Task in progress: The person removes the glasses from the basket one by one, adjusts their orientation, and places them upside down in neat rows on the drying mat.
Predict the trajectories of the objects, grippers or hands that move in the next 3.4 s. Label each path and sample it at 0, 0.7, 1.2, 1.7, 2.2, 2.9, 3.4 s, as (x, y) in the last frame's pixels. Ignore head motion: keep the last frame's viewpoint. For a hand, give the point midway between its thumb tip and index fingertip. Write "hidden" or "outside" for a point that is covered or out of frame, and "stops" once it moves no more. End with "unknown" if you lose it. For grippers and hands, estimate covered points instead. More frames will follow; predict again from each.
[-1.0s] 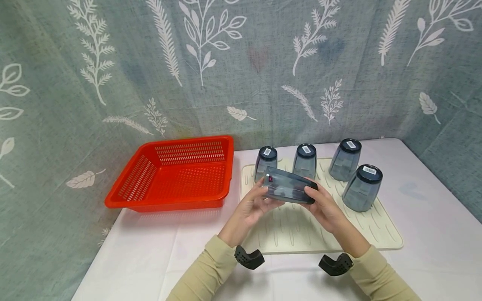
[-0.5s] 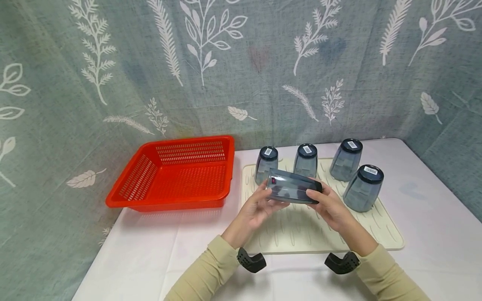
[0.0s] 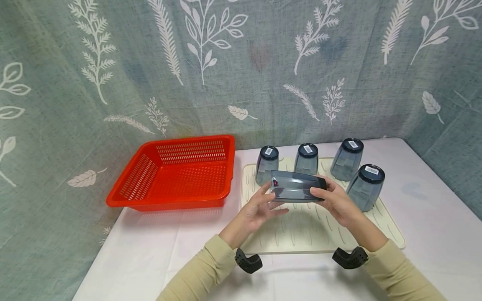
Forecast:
translucent blue-gray drinking glass: (298, 187) (303, 184) (306, 183) (308, 184) (310, 185) (313, 190) (312, 190)
left hand: (267, 185) (260, 185) (249, 183) (242, 182) stops
right hand: (301, 182) (304, 179) (310, 174) (310, 172) (306, 172) (300, 177) (297, 179)

